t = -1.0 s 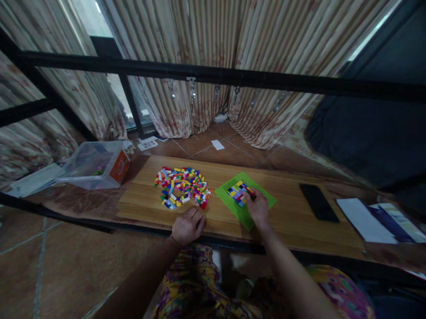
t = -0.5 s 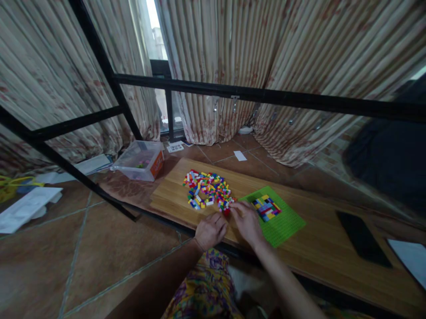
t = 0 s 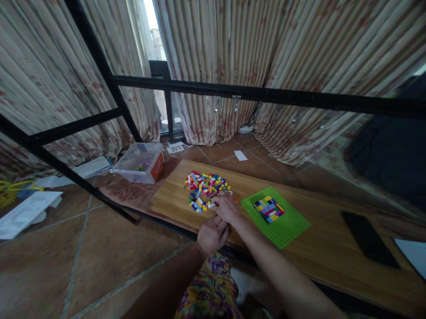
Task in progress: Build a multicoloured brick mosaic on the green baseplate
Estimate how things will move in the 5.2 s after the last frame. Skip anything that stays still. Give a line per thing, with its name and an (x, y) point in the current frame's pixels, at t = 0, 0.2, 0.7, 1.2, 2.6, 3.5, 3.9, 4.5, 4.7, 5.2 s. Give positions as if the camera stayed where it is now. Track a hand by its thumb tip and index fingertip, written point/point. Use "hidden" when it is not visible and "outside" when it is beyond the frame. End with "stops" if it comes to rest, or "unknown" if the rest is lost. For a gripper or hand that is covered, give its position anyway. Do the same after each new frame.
small white brick: hidden (211, 204) (265, 222) (280, 220) hidden (275, 215) (275, 216) (276, 215) stops
right hand: (213, 207)/(211, 207) (214, 205)/(213, 206) (269, 223)/(264, 223) (284, 220)/(279, 219) (280, 211)/(281, 211) (273, 217)/(276, 215) (272, 216)/(276, 214) (280, 215)/(282, 215) (278, 214)/(281, 213) (276, 214)/(277, 215)

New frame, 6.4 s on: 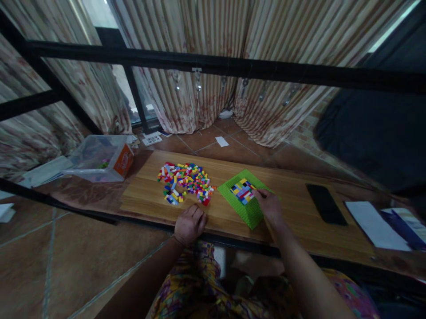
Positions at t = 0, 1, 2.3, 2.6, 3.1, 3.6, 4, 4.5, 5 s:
long light blue brick: hidden hidden hidden hidden hidden (187, 189) (246, 206) (246, 199) (247, 199)
left hand: (204, 215)/(202, 219) (202, 219)/(203, 218) (204, 221)/(204, 218) (202, 219)/(203, 218) (203, 219)/(204, 215) (201, 218)/(203, 215) (200, 214)/(201, 217) (240, 206)/(243, 201) (242, 201)/(242, 200)
right hand: (253, 190)/(253, 192) (197, 193)/(193, 192) (172, 188)/(169, 192) (173, 189)/(171, 191) (175, 190)/(172, 192) (189, 192)/(183, 184) (246, 207)/(246, 203) (251, 197)/(249, 195) (250, 195)/(247, 194)

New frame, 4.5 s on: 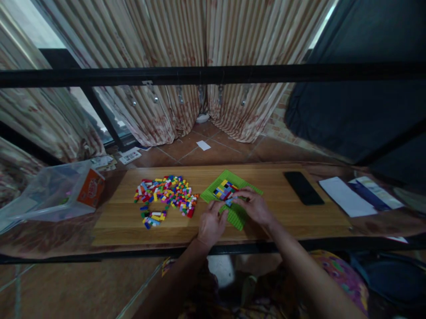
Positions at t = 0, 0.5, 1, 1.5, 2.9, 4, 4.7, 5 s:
long light blue brick: (229, 203) (230, 203) (230, 198) (229, 200) (224, 194) (217, 209) (172, 215) (172, 215)
left hand: (225, 211)/(227, 206) (226, 206)/(227, 204) (227, 205)/(228, 204) (225, 206)/(226, 205) (224, 206)/(222, 200) (214, 211)/(213, 210) (159, 222)/(158, 216) (155, 224)/(153, 218)
right hand: (233, 199)/(231, 198) (233, 197)/(230, 197) (234, 191)/(231, 192) (233, 193)/(231, 195) (237, 189)/(233, 188) (230, 206)/(222, 192) (230, 203)/(228, 189) (230, 202)/(227, 189)

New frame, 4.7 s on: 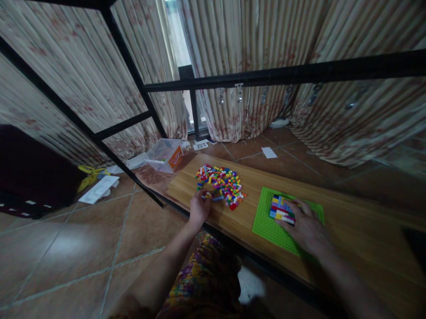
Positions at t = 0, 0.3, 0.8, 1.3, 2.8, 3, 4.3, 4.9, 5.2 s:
yellow brick: hidden hidden hidden hidden (251, 203) (269, 207) (282, 213) (280, 213) (278, 213)
left hand: (208, 198)/(208, 192) (205, 198)/(204, 193) (207, 191)/(210, 186) (213, 188)/(215, 186) (253, 207)/(255, 202) (274, 213)/(274, 209) (279, 212)/(282, 216) (278, 218)/(282, 217) (259, 218)/(266, 207)
right hand: (281, 217)/(284, 202) (280, 216)/(283, 201) (280, 216)/(283, 201) (280, 216)/(282, 199) (280, 216)/(283, 200) (279, 216)/(283, 199) (287, 209)/(285, 200) stops

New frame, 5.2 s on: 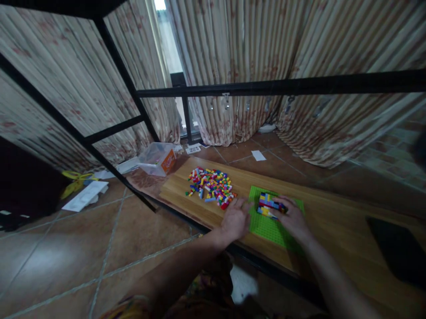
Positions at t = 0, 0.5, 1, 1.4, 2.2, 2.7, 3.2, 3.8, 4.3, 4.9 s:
purple brick: hidden hidden hidden hidden hidden hidden (241, 189) (258, 208) (285, 201) (293, 203)
left hand: (247, 215)/(253, 205) (201, 194)/(205, 188) (205, 191)/(209, 187) (208, 187)/(212, 186) (218, 179)/(219, 180) (219, 179)/(221, 180) (240, 192)/(241, 190) (262, 212)/(259, 211) (254, 213)/(253, 212) (255, 206)/(258, 202)
right hand: (270, 208)/(271, 202) (271, 209)/(271, 203) (270, 208)/(271, 203) (270, 207)/(270, 202) (269, 207)/(270, 202) (269, 207)/(269, 202) (269, 206)/(269, 201) (259, 209)/(256, 210) (289, 199)/(286, 198) (296, 197)/(294, 198)

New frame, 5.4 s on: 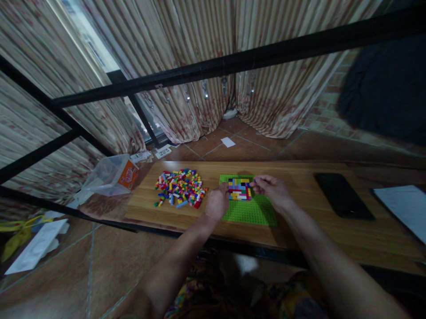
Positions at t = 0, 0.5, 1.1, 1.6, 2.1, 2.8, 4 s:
purple brick: (253, 184) (250, 185) (248, 185) (239, 187) (230, 189) (230, 190) hidden
right hand: (253, 178)/(255, 181) (249, 180)/(251, 182) (249, 181)/(250, 182) (242, 185)/(240, 188) (231, 190)/(230, 191) (232, 189)/(232, 191) (245, 190)/(244, 190)

